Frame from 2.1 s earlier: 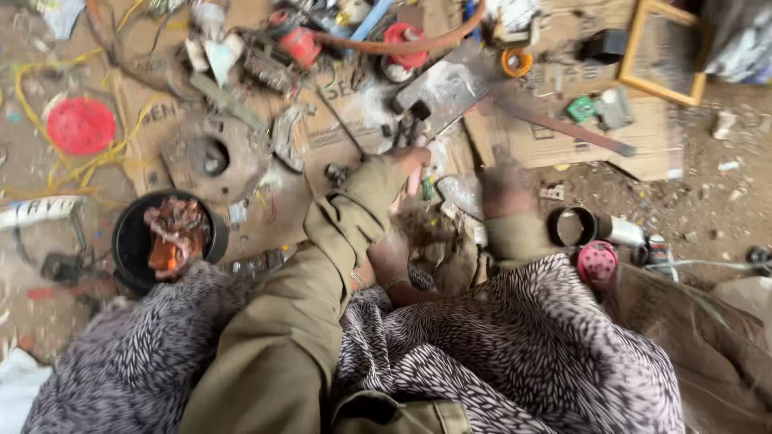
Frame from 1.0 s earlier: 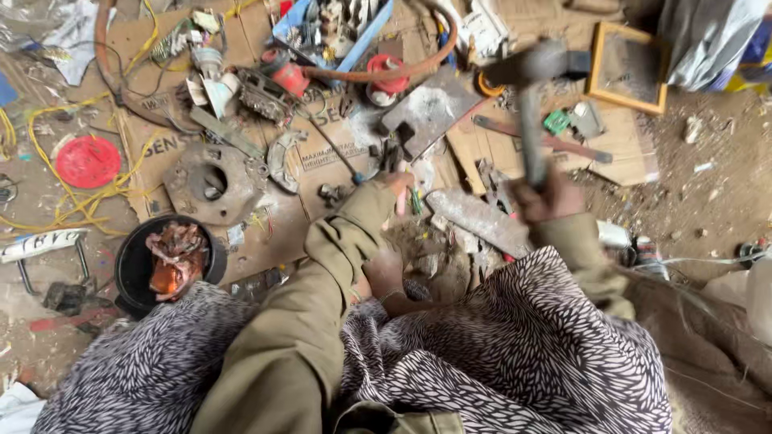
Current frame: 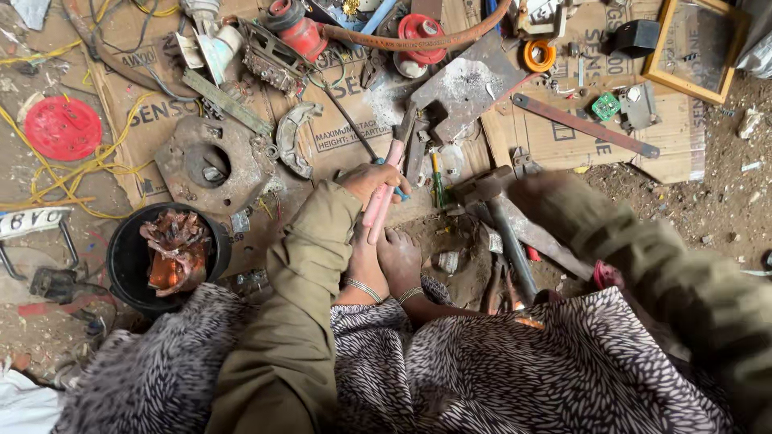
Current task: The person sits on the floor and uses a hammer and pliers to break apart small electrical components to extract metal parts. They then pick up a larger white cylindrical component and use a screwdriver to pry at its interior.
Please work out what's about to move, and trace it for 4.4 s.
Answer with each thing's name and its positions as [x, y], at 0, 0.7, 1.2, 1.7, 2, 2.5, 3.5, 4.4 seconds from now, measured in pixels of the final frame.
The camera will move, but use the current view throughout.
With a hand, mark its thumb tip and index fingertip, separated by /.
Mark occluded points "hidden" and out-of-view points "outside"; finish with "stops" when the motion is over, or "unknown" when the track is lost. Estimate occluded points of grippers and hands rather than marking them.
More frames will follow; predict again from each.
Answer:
small white electrical component with metal contacts: hidden hidden hidden [465, 191] [482, 215] [479, 226] stops
left hand: [394, 177]/[403, 190] [394, 178]/[397, 190] [400, 186]/[394, 198] [462, 193]/[459, 191] [477, 208]/[469, 205] [475, 217]/[468, 208] [470, 210]/[471, 214] [476, 212]/[480, 215]
right hand: [519, 192]/[528, 210] [451, 169]/[431, 144] [442, 156]/[434, 147] [488, 209]/[482, 200] [492, 230]/[495, 218] [494, 249]/[494, 243] [490, 249]/[490, 240] [501, 247]/[496, 238]

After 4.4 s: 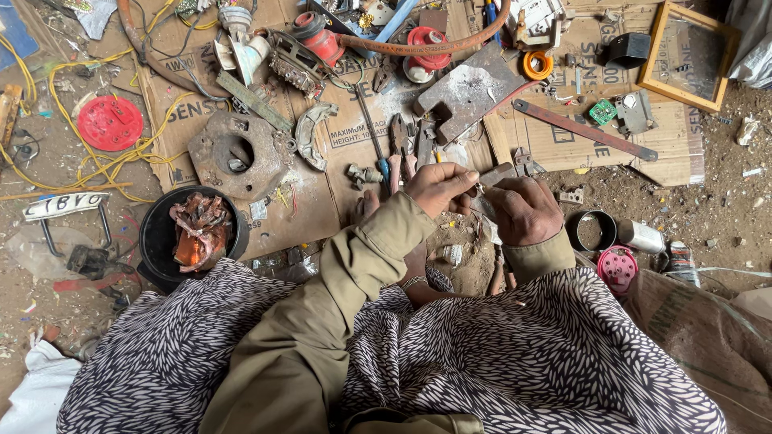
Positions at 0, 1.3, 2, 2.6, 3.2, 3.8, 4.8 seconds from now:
steel club hammer: [496, 183] [496, 183] [496, 183] [496, 183] [520, 175] [479, 119] [519, 95]
small white electrical component with metal contacts: [478, 188] [413, 164] [436, 158] [454, 153] [449, 148] [444, 143] [451, 130]
left hand: [473, 177]/[478, 183] [415, 174]/[422, 165] [295, 166]/[291, 156] [464, 153]/[454, 151] [455, 125]/[448, 114] [448, 145]/[433, 123] [452, 150]/[431, 129]
right hand: [495, 202]/[489, 192] [492, 197]/[494, 194] [491, 193]/[493, 188] [507, 212]/[531, 192] [526, 225]/[533, 224] [469, 163]/[471, 165] [517, 149]/[508, 158]

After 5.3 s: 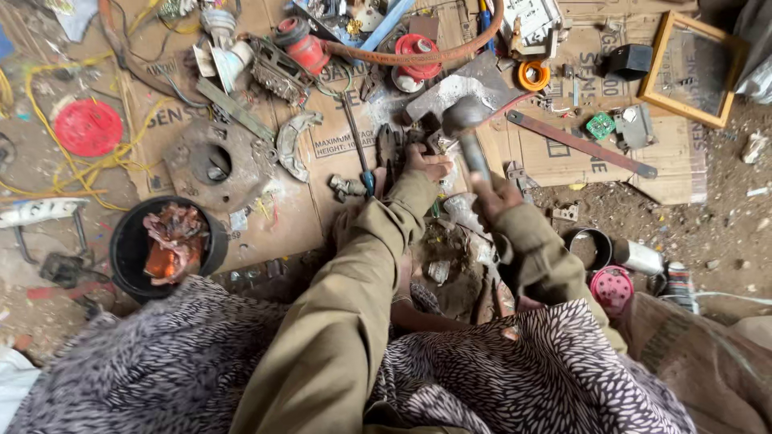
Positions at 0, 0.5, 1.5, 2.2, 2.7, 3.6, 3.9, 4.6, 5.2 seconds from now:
steel club hammer: [469, 141] [457, 160] [557, 128] [528, 171] [513, 178] [526, 139] [500, 174] [538, 203] [542, 200]
small white electrical component with metal contacts: [444, 146] hidden hidden [446, 157] [437, 146] [425, 138] [429, 147] [458, 183] [480, 206]
left hand: [447, 163]/[428, 143] [446, 169]/[423, 149] [447, 167]/[426, 148] [450, 168]/[425, 146] [433, 148]/[429, 151] [423, 145]/[420, 145] [421, 145]/[421, 142] [458, 182]/[460, 188] [475, 202]/[471, 211]
right hand: [477, 182]/[476, 185] [458, 184]/[468, 186] [542, 171]/[532, 195] [520, 198]/[507, 219] [509, 204]/[502, 225] [515, 178]/[500, 181] [496, 202]/[490, 210] [529, 232]/[542, 237] [485, 220]/[480, 203]

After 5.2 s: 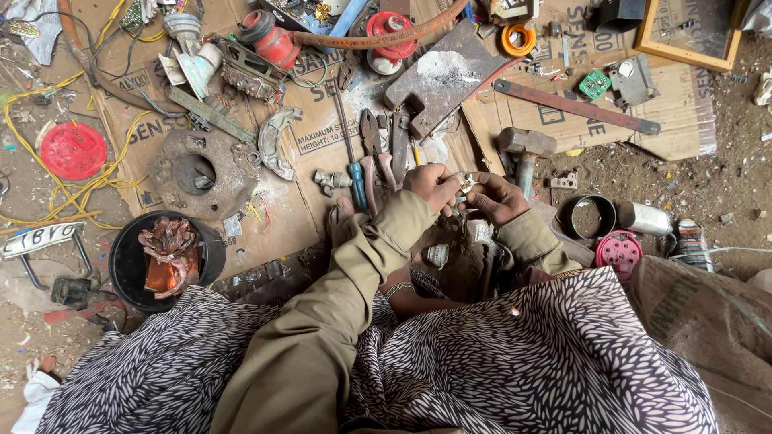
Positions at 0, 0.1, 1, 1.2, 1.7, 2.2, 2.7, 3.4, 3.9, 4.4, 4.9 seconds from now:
small white electrical component with metal contacts: [466, 182] [468, 182] [534, 193] [535, 194] [509, 202] [483, 211] [466, 214] [440, 162] [444, 187] [438, 207] [439, 203]
left hand: [460, 178]/[457, 187] [461, 181]/[458, 189] [426, 139]/[433, 133] [429, 141]/[432, 127] [436, 134]/[435, 128] [288, 116]/[281, 117] [159, 222]/[147, 223] [222, 200]/[206, 201] [407, 193]/[406, 191] [433, 208]/[433, 198] [409, 201]/[412, 195]
right hand: [472, 195]/[466, 178] [472, 193]/[465, 181] [535, 194]/[537, 184] [528, 195]/[529, 186] [513, 204]/[515, 193] [491, 217]/[488, 205] [461, 226]/[459, 221] [440, 175]/[438, 162] [452, 188]/[451, 177] [441, 212]/[441, 202] [447, 210]/[444, 201]

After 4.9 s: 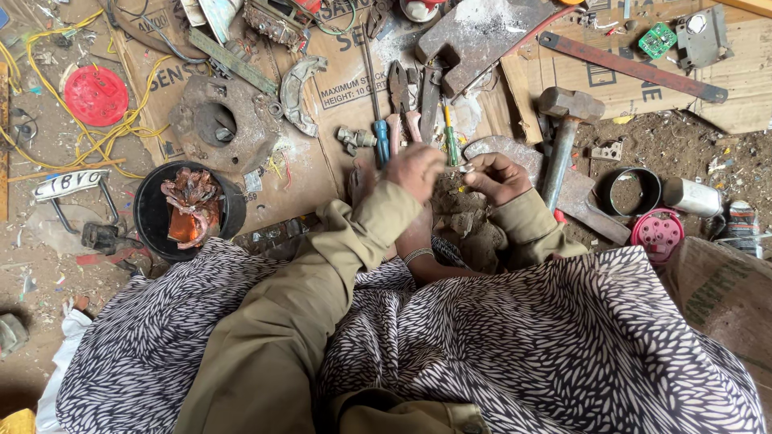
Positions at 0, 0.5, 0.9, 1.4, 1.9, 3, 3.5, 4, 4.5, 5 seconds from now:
pink-handled pliers: [402, 113] [401, 112] [397, 121] [432, 176] [448, 183] [446, 188] [446, 187] [445, 186] [437, 173] [417, 140]
small white electrical component with metal contacts: [464, 169] [480, 161] [486, 161] [519, 140] [523, 144] [520, 146] [519, 146] [518, 147] [501, 130] [448, 83]
left hand: [433, 166]/[436, 160] [419, 177]/[406, 148] [394, 156]/[396, 145] [402, 209]/[412, 206] [415, 220]/[424, 215] [410, 226]/[417, 222] [409, 224]/[417, 221] [410, 223]/[417, 221] [405, 213]/[415, 205] [402, 185]/[410, 166]
right hand: [472, 176]/[470, 167] [493, 164]/[485, 166] [493, 167]/[490, 161] [518, 153]/[524, 143] [522, 152]/[526, 139] [523, 151]/[521, 142] [522, 151]/[519, 144] [520, 154]/[520, 145] [533, 160]/[550, 139] [537, 205]/[560, 201]

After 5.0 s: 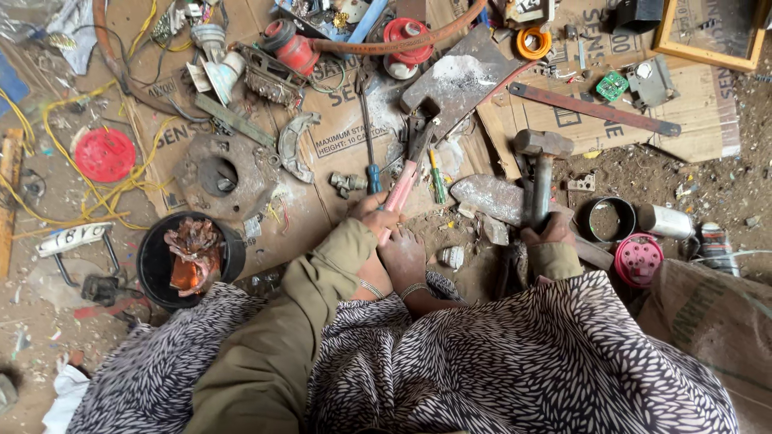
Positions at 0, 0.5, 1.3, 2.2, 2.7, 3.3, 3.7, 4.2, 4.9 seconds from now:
steel club hammer: [543, 175] [520, 133] [495, 118] [459, 183] [459, 183] [459, 183] [485, 169] [432, 126] [566, 75]
pink-handled pliers: [408, 172] [409, 173] [405, 170] [389, 175] [400, 174] [401, 165] [398, 166] [392, 162] [392, 169]
small white electrical component with metal contacts: [434, 121] [426, 120] [415, 119] hidden hidden hidden hidden hidden hidden
left hand: [395, 217]/[402, 198] [403, 221]/[406, 213] [409, 220]/[409, 219] [395, 207]/[403, 205] [406, 205]/[413, 198] [401, 220]/[400, 216] [395, 224]/[390, 220] [389, 218]/[391, 214] [394, 227]/[393, 219]
right hand: [526, 231]/[548, 226] [517, 207]/[517, 199] [499, 182]/[497, 190] [475, 175]/[489, 182] [450, 152]/[439, 135] [521, 213]/[542, 193] [536, 218]/[546, 216] [486, 203]/[496, 191] [573, 142]/[612, 125]

